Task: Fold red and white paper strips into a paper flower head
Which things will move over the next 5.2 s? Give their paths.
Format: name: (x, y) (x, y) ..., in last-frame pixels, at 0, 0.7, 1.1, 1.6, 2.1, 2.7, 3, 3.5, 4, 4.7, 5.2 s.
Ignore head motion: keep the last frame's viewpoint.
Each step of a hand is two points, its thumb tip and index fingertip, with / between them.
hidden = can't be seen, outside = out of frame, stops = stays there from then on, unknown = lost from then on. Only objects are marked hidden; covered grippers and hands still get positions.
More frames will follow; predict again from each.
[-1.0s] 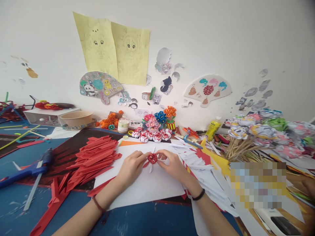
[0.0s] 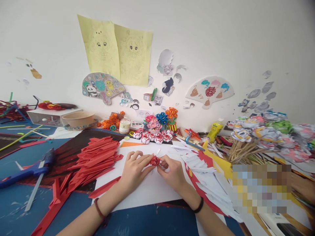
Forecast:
red and white paper flower head: (155, 161) (153, 161) (154, 164) (153, 167) (153, 166) (154, 167) (153, 167) (153, 168) (154, 169) (151, 162) (151, 161)
left hand: (153, 165)/(155, 155) (152, 164)/(154, 155) (154, 168)/(154, 160) (152, 169)/(157, 164) (153, 170)/(153, 166) (155, 172)/(153, 168) (155, 170)/(152, 168) (152, 171)/(152, 173) (153, 170)/(147, 176) (145, 161)/(145, 165) (148, 161)/(148, 158)
right hand: (160, 165)/(159, 164) (159, 165)/(159, 166) (159, 165)/(154, 158) (157, 167)/(153, 164) (154, 171)/(152, 167) (156, 168)/(153, 167) (156, 170)/(153, 166) (156, 168)/(151, 167) (156, 168)/(150, 168) (156, 164)/(160, 164) (159, 165)/(160, 169)

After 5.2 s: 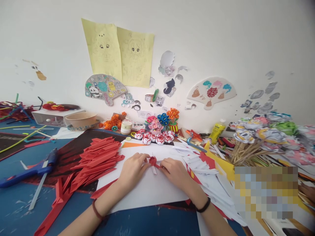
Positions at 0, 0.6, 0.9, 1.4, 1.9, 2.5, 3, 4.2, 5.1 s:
left hand: (149, 162)/(150, 159) (152, 163)/(150, 161) (150, 164)/(152, 163) (153, 168)/(153, 167) (154, 168)/(155, 166) (153, 170)/(153, 171) (146, 166)/(152, 163) (152, 166)/(157, 162) (152, 167)/(155, 166)
right hand: (161, 166)/(162, 170) (162, 165)/(162, 170) (164, 164)/(163, 168) (162, 162)/(162, 164) (158, 165)/(157, 168) (160, 165)/(158, 166) (157, 168)/(157, 162) (162, 162)/(161, 167) (159, 166)/(159, 172)

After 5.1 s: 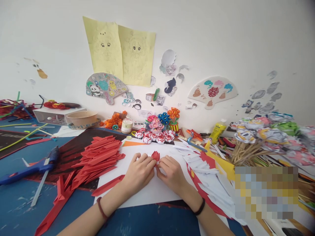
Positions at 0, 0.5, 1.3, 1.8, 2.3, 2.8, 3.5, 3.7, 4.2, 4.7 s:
red and white paper flower head: (156, 157) (154, 157) (153, 159) (156, 159) (159, 165) (154, 158) (152, 160) (152, 160) (152, 162) (154, 166)
left hand: (152, 165)/(155, 164) (153, 166)/(156, 163) (155, 172)/(152, 174) (153, 166)/(155, 169) (152, 169)/(156, 173) (153, 159)/(153, 163) (151, 155)/(151, 160) (151, 155)/(150, 158) (149, 153)/(150, 155) (154, 168)/(157, 161)
right hand: (159, 165)/(159, 171) (160, 165)/(158, 170) (157, 168)/(160, 175) (162, 164)/(160, 172) (163, 168)/(162, 177) (156, 165)/(162, 170) (158, 167)/(159, 175) (158, 169)/(159, 177) (159, 171)/(159, 174) (159, 165)/(161, 165)

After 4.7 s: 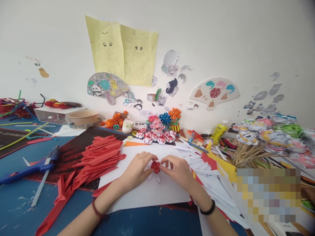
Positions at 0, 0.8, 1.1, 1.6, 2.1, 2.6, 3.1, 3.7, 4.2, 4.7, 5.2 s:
red and white paper flower head: (156, 167) (157, 168) (157, 167) (156, 165) (159, 161) (163, 165) (164, 165) (165, 165) (161, 167) stops
left hand: (156, 168)/(159, 162) (155, 168)/(155, 170) (156, 168)/(156, 170) (156, 165)/(157, 164) (157, 173)/(155, 174) (159, 175)/(157, 180) (158, 174)/(156, 179) (159, 174)/(157, 179) (160, 170)/(153, 175) stops
right hand: (161, 166)/(162, 166) (160, 169)/(161, 172) (160, 168)/(160, 170) (156, 170)/(158, 170) (159, 163)/(161, 167) (164, 162)/(165, 166) (165, 163)/(166, 163) (166, 161)/(167, 162) (162, 166)/(163, 165) (162, 169)/(164, 168) (164, 166)/(164, 166)

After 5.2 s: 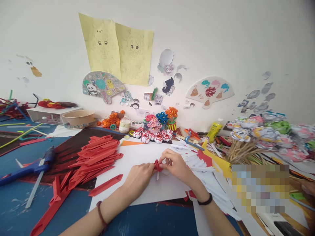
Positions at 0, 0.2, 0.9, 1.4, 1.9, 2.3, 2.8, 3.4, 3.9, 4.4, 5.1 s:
right hand: (160, 164)/(161, 164) (165, 156)/(163, 157) (158, 166)/(159, 162) (161, 165)/(159, 165) (163, 165)/(160, 166) (165, 165)/(162, 167) (166, 165)/(162, 168) (157, 168)/(158, 167) (158, 168)/(160, 168) (164, 159)/(160, 159) (161, 161)/(162, 161)

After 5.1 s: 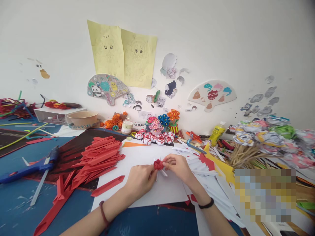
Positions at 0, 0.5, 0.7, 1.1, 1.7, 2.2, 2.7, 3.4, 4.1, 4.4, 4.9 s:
red and white paper flower head: (158, 165) (157, 165) (155, 164) (156, 162) (156, 164) (156, 164) (156, 162) (156, 163) (156, 156) stops
left hand: (154, 170)/(151, 176) (150, 168)/(152, 168) (151, 168)/(149, 171) (153, 167)/(152, 166) (154, 169)/(151, 169) (155, 168)/(152, 170) (155, 167)/(152, 168) (156, 167)/(156, 164) (149, 161)/(155, 153) (151, 161)/(157, 151) (152, 161)/(156, 152)
right hand: (163, 163)/(164, 163) (161, 164)/(162, 165) (160, 163)/(160, 163) (157, 167)/(156, 160) (158, 167)/(156, 163) (158, 164)/(157, 164) (158, 166)/(156, 161) (156, 165)/(155, 162) (159, 158)/(157, 150) (160, 158)/(157, 151) (158, 161)/(156, 154)

